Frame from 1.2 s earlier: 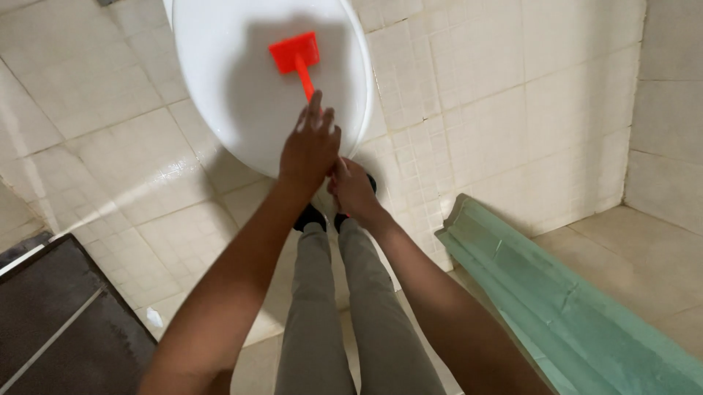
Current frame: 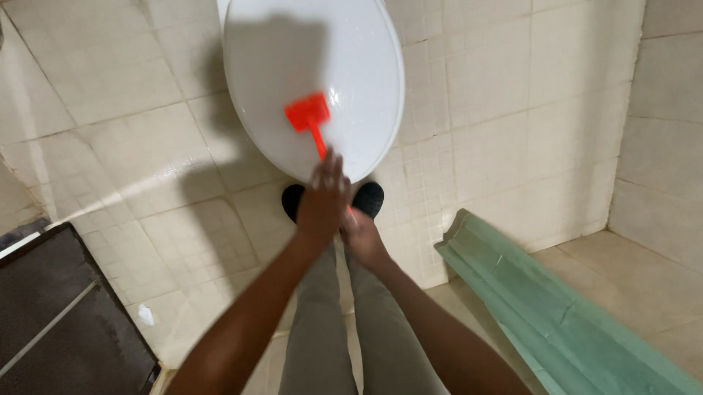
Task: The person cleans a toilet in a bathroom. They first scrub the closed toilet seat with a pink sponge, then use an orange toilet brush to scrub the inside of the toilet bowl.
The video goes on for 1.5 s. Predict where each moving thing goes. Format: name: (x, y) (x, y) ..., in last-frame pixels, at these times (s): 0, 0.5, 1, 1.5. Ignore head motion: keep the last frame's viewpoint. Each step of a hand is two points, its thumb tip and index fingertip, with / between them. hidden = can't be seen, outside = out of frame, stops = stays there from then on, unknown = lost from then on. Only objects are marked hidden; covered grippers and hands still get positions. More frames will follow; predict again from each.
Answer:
orange toilet brush: (319, 140) (293, 116) (317, 170) (298, 134)
left hand: (341, 190)/(340, 170) (318, 167)/(318, 147) (347, 213)/(343, 196) (326, 191)/(321, 164)
right hand: (348, 213)/(336, 224) (329, 197)/(320, 187) (348, 237)/(348, 253) (327, 201)/(323, 197)

